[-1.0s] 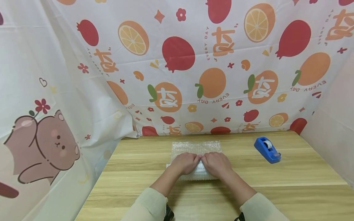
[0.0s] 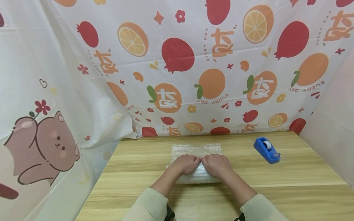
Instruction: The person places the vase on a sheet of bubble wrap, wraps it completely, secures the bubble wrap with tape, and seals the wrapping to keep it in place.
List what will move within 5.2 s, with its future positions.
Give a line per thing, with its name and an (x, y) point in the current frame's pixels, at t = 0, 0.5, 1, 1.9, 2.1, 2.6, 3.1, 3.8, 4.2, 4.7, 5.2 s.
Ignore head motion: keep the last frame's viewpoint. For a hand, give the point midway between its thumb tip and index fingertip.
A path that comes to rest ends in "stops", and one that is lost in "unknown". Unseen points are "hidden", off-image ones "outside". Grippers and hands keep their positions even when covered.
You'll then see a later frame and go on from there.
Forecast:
right hand: (195, 161) (195, 161) (195, 161) (195, 158) (194, 158) (194, 158) (195, 159) (193, 155) (189, 157) (189, 159) (194, 160)

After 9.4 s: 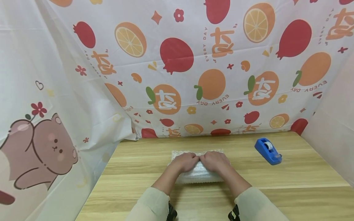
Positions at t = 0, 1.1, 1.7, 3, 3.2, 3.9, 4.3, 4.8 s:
left hand: (189, 158) (185, 159) (185, 158) (186, 158) (186, 157) (184, 156) (182, 154) (181, 155)

